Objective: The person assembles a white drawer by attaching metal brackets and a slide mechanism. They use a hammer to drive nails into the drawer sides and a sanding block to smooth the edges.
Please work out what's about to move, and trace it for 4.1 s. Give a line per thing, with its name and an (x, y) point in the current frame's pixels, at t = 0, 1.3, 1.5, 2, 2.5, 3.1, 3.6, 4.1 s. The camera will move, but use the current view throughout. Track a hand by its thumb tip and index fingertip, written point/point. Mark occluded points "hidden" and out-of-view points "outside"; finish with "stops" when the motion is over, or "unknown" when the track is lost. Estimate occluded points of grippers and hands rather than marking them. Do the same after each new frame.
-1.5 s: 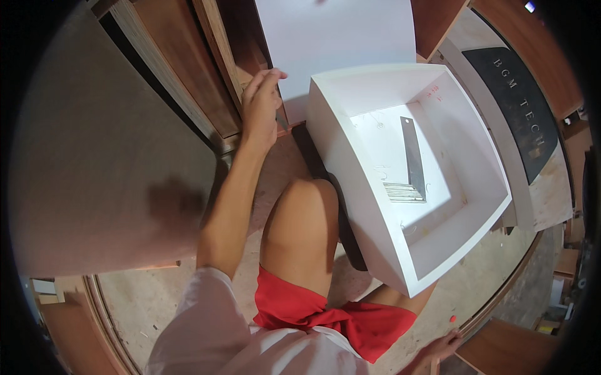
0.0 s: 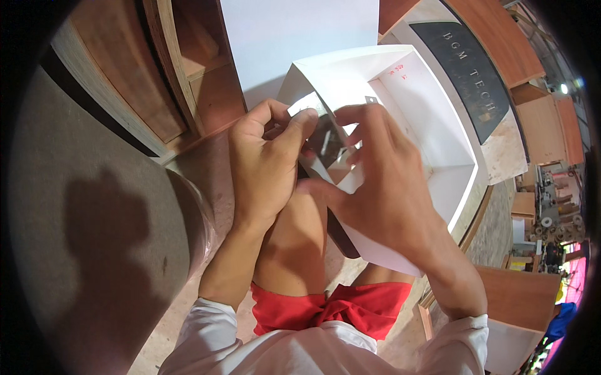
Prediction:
white drawer box: (394, 150) (383, 168) (380, 167) (378, 162) (377, 150) (391, 149) (402, 156) (385, 184)
flat dark metal scraper blade: (322, 136) (317, 75) (314, 73) (347, 54) (419, 144) (487, 237) (465, 213) (470, 172)
left hand: (316, 109)/(313, 123) (302, 71)/(306, 67) (298, 69)/(305, 67) (300, 71)/(306, 73) (300, 72)/(297, 65) (317, 71)/(306, 72) (308, 101)/(291, 94) (346, 212)/(370, 171)
right hand: (324, 163)/(346, 119) (325, 85)/(337, 84) (321, 84)/(334, 83) (347, 65)/(359, 62) (418, 151)/(419, 148) (459, 220)/(475, 226) (444, 216)/(457, 218) (456, 181)/(469, 169)

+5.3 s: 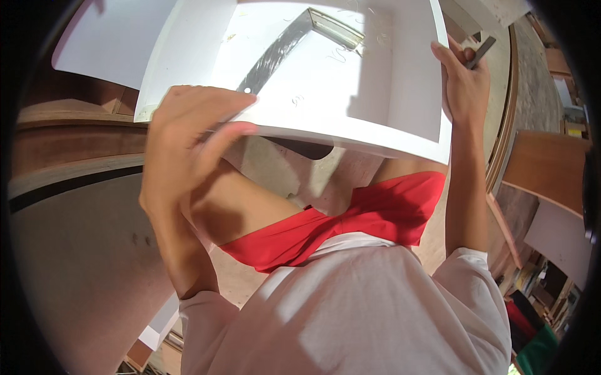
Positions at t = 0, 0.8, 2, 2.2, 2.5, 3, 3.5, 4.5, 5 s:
white drawer box: (300, 66) (375, 79) (391, 71) (391, 71) (391, 71) (359, 69) (348, 70) (335, 69) (328, 67)
flat dark metal scraper blade: (480, 53) hidden (467, 169) (406, 170) (344, 156) (342, 147) (345, 149) (355, 151) (371, 155)
left hand: (249, 126)/(248, 102) (342, 133)/(350, 111) (436, 197)/(424, 153) (374, 181)/(379, 163) (319, 159)/(331, 146) (317, 145)/(321, 134) (320, 150)/(320, 138) (335, 151)/(334, 141) (350, 154)/(353, 143)
right hand: (437, 41)/(451, 50) (431, 34)/(443, 29) (460, 186)/(469, 175) (421, 198)/(446, 167) (386, 188)/(424, 125) (363, 153)/(404, 121) (365, 152)/(402, 127) (375, 157)/(402, 133) (385, 161)/(402, 131)

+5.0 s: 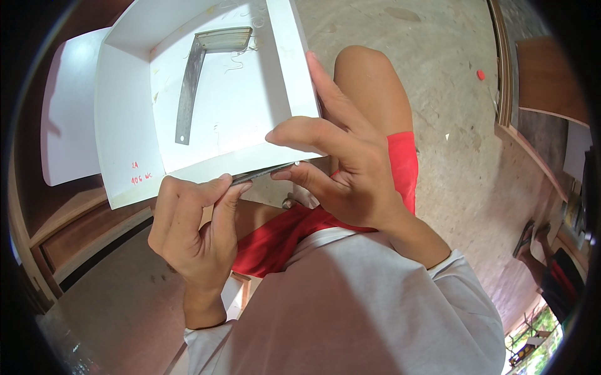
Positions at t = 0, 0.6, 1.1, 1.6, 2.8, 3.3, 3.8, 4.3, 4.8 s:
white drawer box: (208, 96) (208, 96) (206, 95) (205, 96) (202, 83) stops
flat dark metal scraper blade: (260, 173) (263, 171) (272, 171) (279, 168) (196, 219) (127, 132) (147, 111) (182, 81) (245, 43)
left hand: (237, 183)/(224, 178) (239, 183)/(226, 178) (248, 181)/(235, 179) (254, 177)/(241, 177) (195, 221)/(181, 229) (135, 153)/(131, 152) (197, 113)/(164, 106) (207, 114)/(166, 108) (228, 118)/(247, 81)
right hand: (281, 172)/(277, 135) (283, 173)/(281, 134) (298, 169)/(280, 137) (305, 168)/(281, 135) (311, 163)/(331, 140) (338, 141)/(343, 121) (312, 159)/(281, 128) (312, 154)/(302, 130) (178, 75)/(187, 59)

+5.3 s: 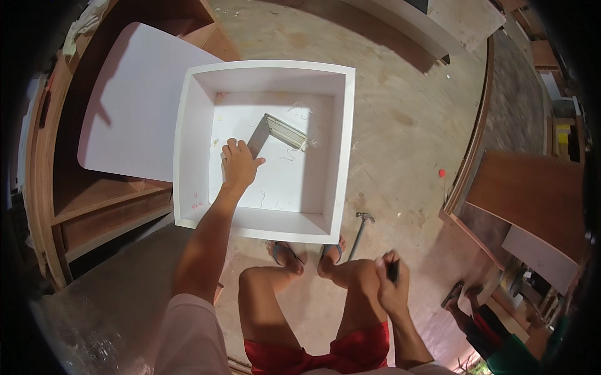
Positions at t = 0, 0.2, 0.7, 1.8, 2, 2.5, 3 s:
white drawer box: (266, 152) (266, 152) (266, 152) (263, 169) (272, 196) (342, 277) (314, 235)
flat dark metal scraper blade: (392, 270) (399, 307) (452, 338) hidden hidden hidden hidden
metal try square: (261, 136) (270, 127) (385, 313) (384, 361) (386, 364) (394, 360) (403, 369)
left hand: (260, 157)/(242, 150) (260, 152)/(250, 149) (347, 307)/(347, 302) (326, 195)/(316, 175) (303, 252)/(300, 215) (350, 341)/(344, 308) (361, 303)/(350, 278)
right hand: (381, 258)/(380, 267) (389, 296)/(385, 300) (420, 343)/(443, 311) (380, 366)/(379, 369) (379, 368)/(378, 371) (390, 369)/(388, 371) outside

